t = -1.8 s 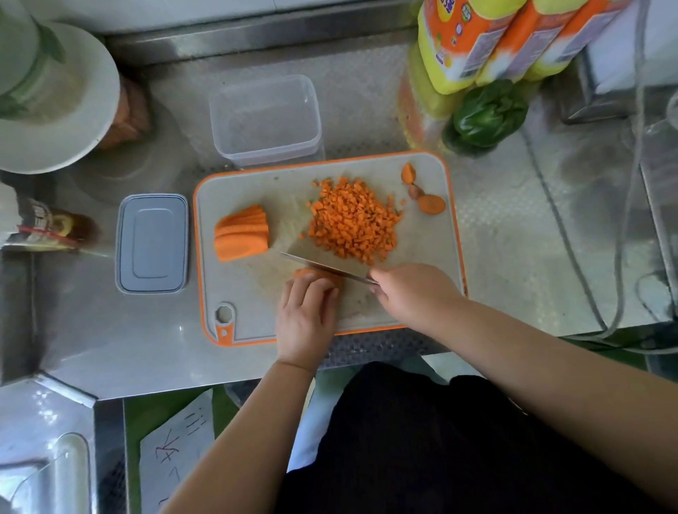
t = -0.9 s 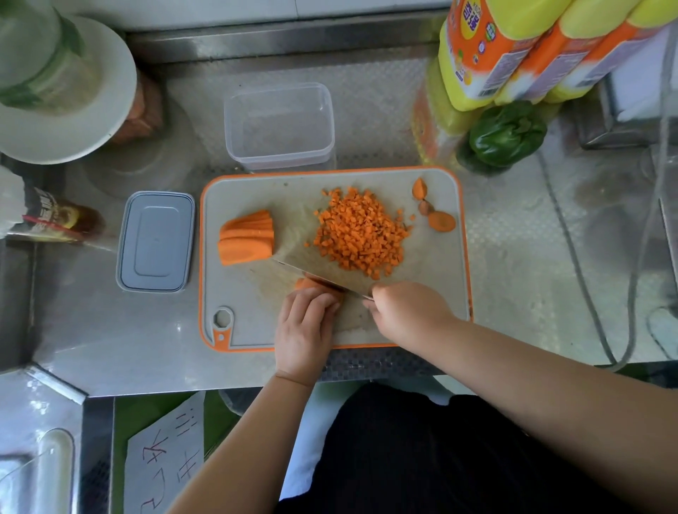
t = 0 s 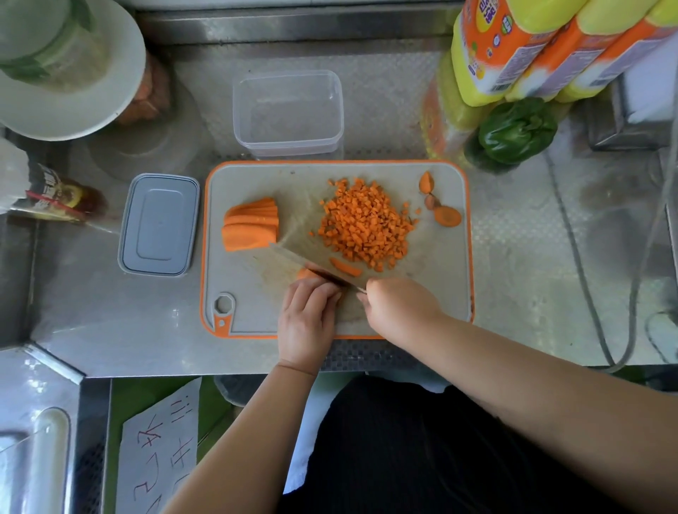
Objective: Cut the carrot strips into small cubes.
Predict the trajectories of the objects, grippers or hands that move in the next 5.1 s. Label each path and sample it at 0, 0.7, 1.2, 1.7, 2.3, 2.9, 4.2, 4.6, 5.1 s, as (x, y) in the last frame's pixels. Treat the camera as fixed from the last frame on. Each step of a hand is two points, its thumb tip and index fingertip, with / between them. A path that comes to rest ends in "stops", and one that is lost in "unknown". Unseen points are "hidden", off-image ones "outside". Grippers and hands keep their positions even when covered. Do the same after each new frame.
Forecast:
steel kitchen knife with black handle: (333, 272) (334, 284) (333, 272) (329, 285) (324, 273) (327, 277) (328, 278) (331, 289) (327, 278)
left hand: (327, 287)/(331, 289) (325, 289)/(327, 288) (319, 295)/(328, 292) (324, 296)/(328, 294) (319, 297)/(326, 296) (322, 295)/(325, 294) (320, 299)/(323, 299) (313, 299)/(314, 295) (314, 296)/(316, 295)
right hand: (363, 291)/(374, 302) (379, 301)/(382, 311) (359, 290)/(382, 300) (377, 305)/(378, 309) (353, 293)/(377, 306) (357, 302)/(365, 306) (350, 297)/(372, 308) (358, 307)/(380, 325) (350, 295)/(376, 309)

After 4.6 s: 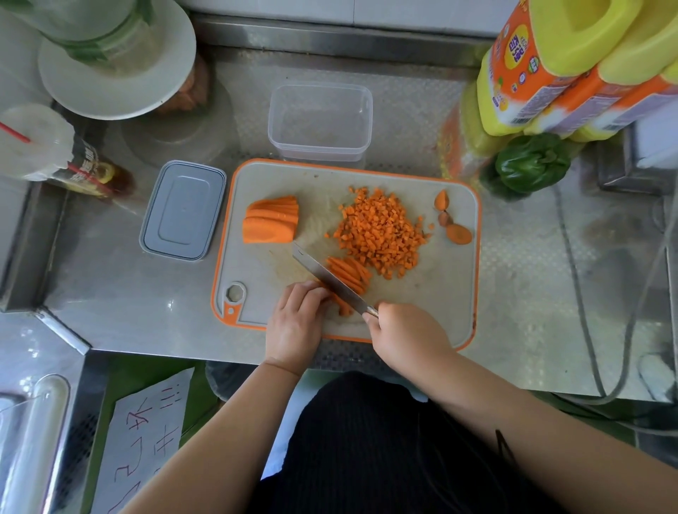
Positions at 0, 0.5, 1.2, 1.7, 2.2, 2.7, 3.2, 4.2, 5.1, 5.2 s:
steel kitchen knife with black handle: (342, 289) (339, 278) (337, 292) (339, 283) (348, 306) (343, 302) (355, 289) (410, 270) (384, 266) (383, 266)
bunch of carrot strips: (345, 282) (345, 282) (345, 282) (345, 282) (354, 288) (356, 284) (356, 287) (358, 285) (344, 276) (340, 270)
left hand: (323, 297)/(323, 294) (324, 295)/(325, 294) (321, 295)/(323, 296) (324, 298)/(324, 295) (326, 297)/(320, 298) (342, 287)/(335, 294) (336, 225)/(337, 219) (360, 302)/(362, 266) (348, 284)/(326, 269) (345, 277)/(322, 264)
right hand: (366, 309)/(385, 328) (359, 297)/(383, 313) (361, 310)/(373, 325) (360, 301)/(383, 320) (360, 315)/(375, 279) (358, 344)/(374, 318) (377, 299)/(395, 284) (421, 308)/(435, 305) (399, 294)/(409, 287) (401, 295)/(409, 287)

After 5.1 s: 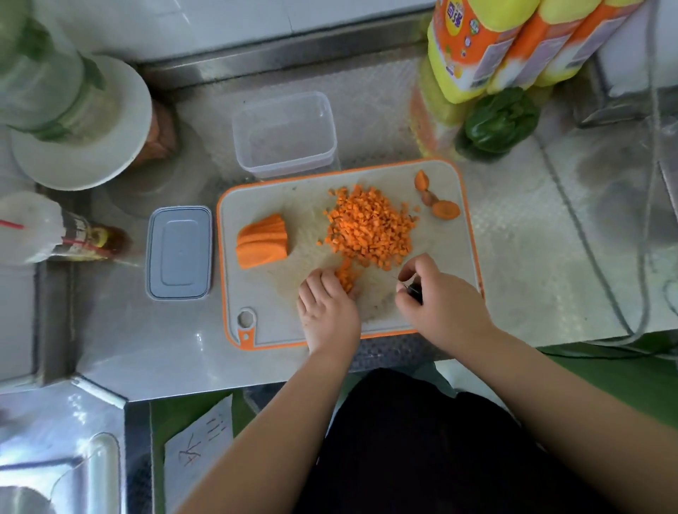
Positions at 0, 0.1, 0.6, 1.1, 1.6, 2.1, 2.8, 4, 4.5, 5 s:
steel kitchen knife with black handle: (377, 261) (376, 261) (375, 268) (377, 273) (376, 275) (372, 282) (377, 277) (365, 281) (353, 288) (356, 289)
bunch of carrot strips: (342, 279) (337, 274) (335, 265) (332, 263) (333, 270) (333, 280) (328, 289) (334, 285) (337, 295) (337, 295)
left hand: (351, 284)/(325, 275) (346, 279)/(321, 272) (350, 276)/(319, 263) (329, 286)/(316, 274) (346, 283)/(318, 269) (342, 288)/(312, 263) (351, 319)/(307, 274) (330, 283)/(328, 281) (329, 282)/(328, 279) (328, 288)/(324, 284)
right hand: (398, 283)/(405, 274) (399, 284)/(406, 275) (403, 286)/(405, 277) (406, 294)/(408, 284) (403, 297)/(406, 290) (404, 301)/(406, 298) (407, 298)/(408, 292) (389, 298)/(391, 297) (384, 311)/(389, 311) (379, 306)/(394, 320)

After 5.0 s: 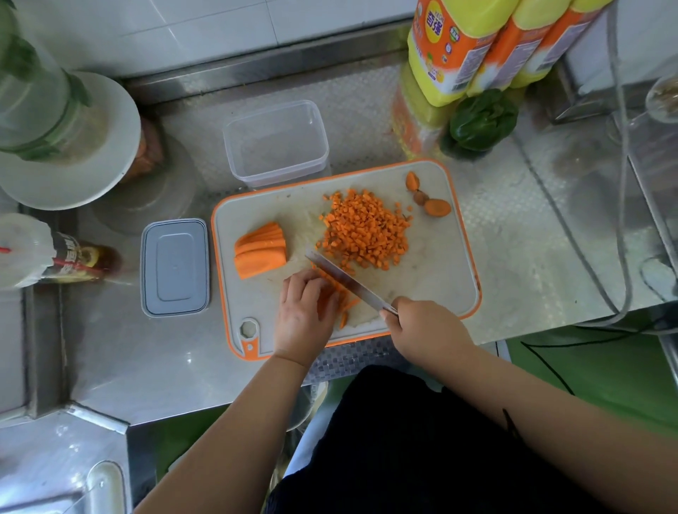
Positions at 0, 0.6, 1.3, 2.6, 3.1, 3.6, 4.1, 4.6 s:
steel kitchen knife with black handle: (359, 289) (354, 292) (366, 288) (341, 295) (340, 291) (341, 301) (337, 295) (338, 295)
left hand: (330, 291)/(325, 287) (328, 290)/(327, 286) (328, 291)/(327, 288) (320, 297)/(318, 294) (323, 298)/(322, 294) (320, 301)/(318, 298) stops
right hand: (383, 304)/(399, 317) (376, 311)/(386, 324) (386, 307)/(402, 325) (367, 312)/(382, 325) (364, 314)/(377, 325) (367, 318)/(381, 331) (360, 317)/(373, 332) (362, 315)/(379, 327)

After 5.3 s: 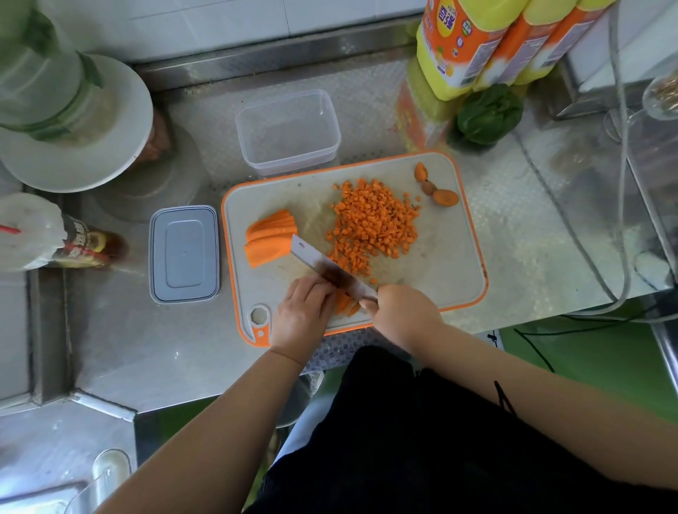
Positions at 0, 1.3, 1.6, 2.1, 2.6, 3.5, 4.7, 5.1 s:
steel kitchen knife with black handle: (342, 278) (342, 280) (341, 290) (326, 283) (332, 292) (334, 287) (375, 248) (395, 234)
bunch of carrot strips: (345, 295) (345, 295) (345, 295) (345, 295) (345, 295) (345, 295) (346, 275) (352, 258)
left hand: (332, 291)/(329, 290) (329, 295)/(326, 295) (333, 300)/(331, 300) (333, 301)/(331, 301) (329, 307)/(329, 306) (327, 306)/(326, 307) (347, 296)/(346, 261) (361, 295)/(380, 254)
right hand: (364, 297)/(385, 311) (364, 294)/(383, 306) (366, 308)/(385, 319) (352, 300)/(364, 305) (361, 309)/(379, 320) (357, 303)/(378, 315) (378, 268)/(404, 289) (408, 266)/(420, 270)

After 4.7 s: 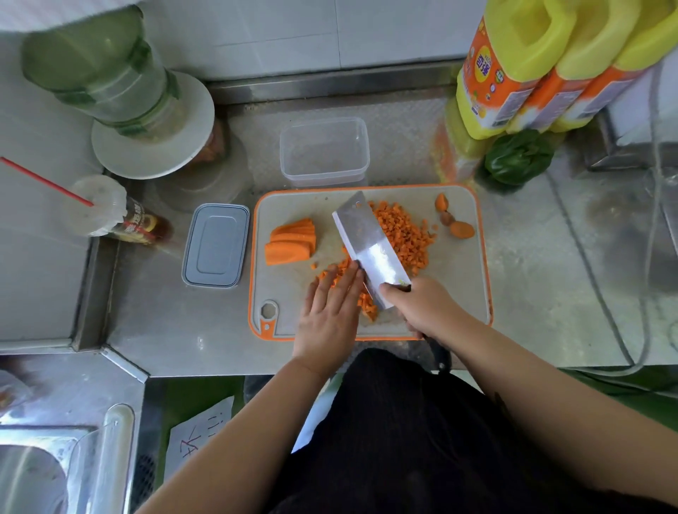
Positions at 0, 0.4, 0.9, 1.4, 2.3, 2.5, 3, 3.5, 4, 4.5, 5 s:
steel kitchen knife with black handle: (381, 265) (402, 254) (398, 271) (383, 309) (374, 285) (357, 298) (393, 256) (412, 265) (458, 255) (443, 239) (410, 237)
bunch of carrot strips: (350, 285) (358, 270) (361, 287) (358, 277) (380, 261) (385, 263) (385, 265) (383, 267) stops
left hand: (350, 306)/(355, 273) (362, 307)/(387, 272) (326, 290)/(345, 286) (282, 307)/(284, 274) (282, 296)/(286, 267) (279, 295)/(286, 268) (294, 253)/(289, 232) (427, 275)/(426, 247) (389, 231)/(381, 212) (384, 244)/(378, 242) (309, 254)/(303, 224)
right hand: (381, 284)/(402, 308) (410, 287)/(419, 292) (419, 284)/(443, 295) (404, 309)/(436, 321) (392, 291)/(419, 309) (373, 302)/(401, 320) (415, 265)/(437, 268) (430, 304)/(458, 275) (482, 287)/(507, 273) (459, 270)/(480, 265) (426, 267)/(446, 265)

